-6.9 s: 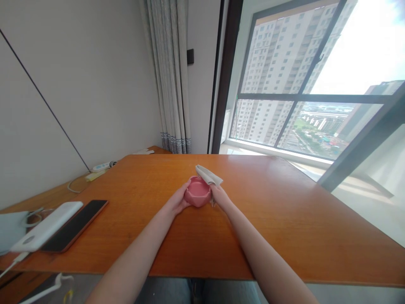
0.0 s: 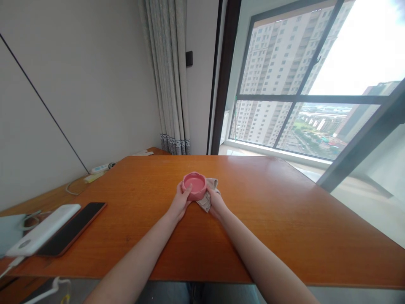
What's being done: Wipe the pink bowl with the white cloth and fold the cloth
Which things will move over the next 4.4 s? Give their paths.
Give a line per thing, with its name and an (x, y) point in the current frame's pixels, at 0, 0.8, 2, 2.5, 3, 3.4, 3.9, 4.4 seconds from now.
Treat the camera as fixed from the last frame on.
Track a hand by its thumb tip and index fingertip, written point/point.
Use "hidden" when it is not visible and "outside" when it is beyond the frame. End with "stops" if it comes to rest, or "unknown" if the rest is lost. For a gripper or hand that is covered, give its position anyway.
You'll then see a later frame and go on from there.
pink bowl: (194, 186) (190, 184) (201, 191) (203, 192) (200, 187) (201, 187) (199, 190) (187, 179)
white cloth: (209, 191) (203, 194) (215, 185) (217, 184) (215, 186) (216, 184) (215, 185) (199, 198)
left hand: (191, 183)/(188, 180) (188, 183)/(185, 180) (191, 182)/(197, 181) (195, 188)/(200, 189) (194, 186)/(195, 186) (194, 186)/(199, 185) (193, 185)/(198, 184) (180, 179)/(184, 178)
right hand: (204, 184)/(202, 181) (202, 186)/(199, 184) (212, 181)/(209, 181) (211, 183)/(209, 183) (211, 182)/(208, 180) (209, 181)/(207, 180) (211, 181)/(208, 182) (199, 189)/(197, 191)

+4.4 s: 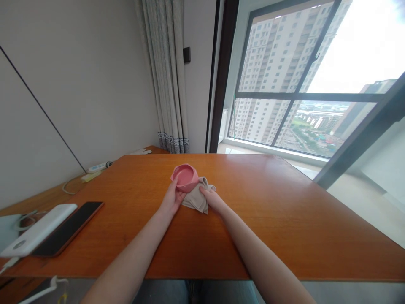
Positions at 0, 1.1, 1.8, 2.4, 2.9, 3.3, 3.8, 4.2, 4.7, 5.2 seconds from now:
pink bowl: (185, 177) (231, 174) (255, 179) stops
white cloth: (197, 196) (198, 197) (195, 194) (195, 194) (194, 194) (192, 195) (197, 183) stops
left hand: (178, 177)/(183, 177) (187, 181)/(197, 189) (205, 208)/(205, 203) (203, 208)/(206, 209) (201, 207)/(202, 207) (182, 183)/(181, 181) (171, 186)/(170, 188) (173, 188)/(170, 191) stops
right hand: (198, 187)/(196, 190) (240, 174)/(244, 174) (264, 178)/(266, 183) (264, 182)/(266, 184) (265, 173)/(268, 172) (204, 201)/(202, 199) (219, 194)/(216, 188) (224, 195)/(222, 196) (225, 194)/(223, 195) (219, 193)/(221, 197)

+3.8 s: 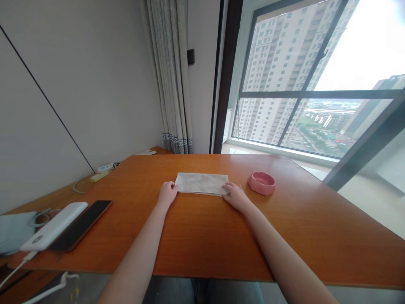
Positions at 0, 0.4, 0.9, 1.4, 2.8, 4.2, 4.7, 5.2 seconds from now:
white cloth: (202, 183) (202, 184) (202, 184) (202, 185) (194, 190) (202, 195) (206, 194) (220, 201)
left hand: (176, 186)/(175, 187) (179, 187)/(176, 191) (178, 190)/(175, 192) (179, 189)/(174, 191) (200, 201)/(205, 189) (193, 188)/(186, 178) (200, 190)/(202, 184) (200, 190)/(202, 187)
right hand: (224, 194)/(221, 188) (229, 195)/(228, 196) (231, 195)/(229, 195) (224, 193)/(227, 197) (200, 207)/(199, 199) (211, 197)/(215, 189) (211, 190)/(212, 183) (230, 194)/(222, 187)

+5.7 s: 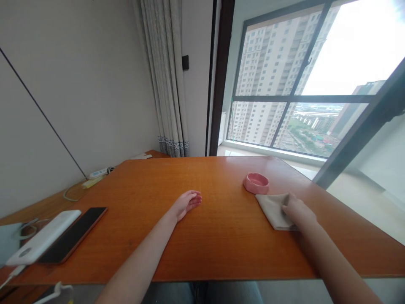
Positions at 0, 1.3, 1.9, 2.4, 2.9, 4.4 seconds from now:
pink bowl: (256, 183) (256, 183) (256, 183) (255, 182) (251, 179) (137, 183)
left hand: (197, 195)/(199, 194) (200, 195)/(200, 205) (199, 195)/(199, 204) (198, 200)/(199, 204) (199, 201)/(200, 205) (146, 185)/(140, 189)
right hand: (285, 205)/(287, 197) (194, 201)/(192, 200) (232, 176)/(230, 175) (256, 179)/(256, 183) (243, 183)/(246, 184) (207, 195)/(209, 180)

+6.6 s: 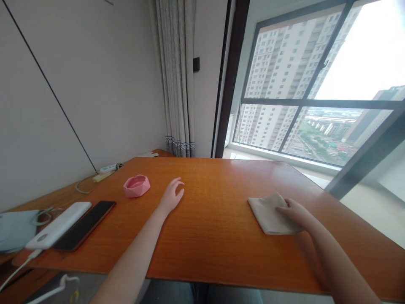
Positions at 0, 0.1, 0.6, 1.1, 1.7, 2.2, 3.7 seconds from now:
white cloth: (273, 215) (248, 207) (194, 200) (161, 204) (124, 209) stops
left hand: (184, 190)/(186, 187) (196, 198)/(199, 195) (187, 198)/(186, 187) unknown
right hand: (277, 208)/(276, 204) (254, 200)/(248, 192) (209, 198)/(208, 192) (206, 203)/(205, 199) (206, 203)/(205, 199) (208, 196)/(206, 199) (206, 203)/(206, 209)

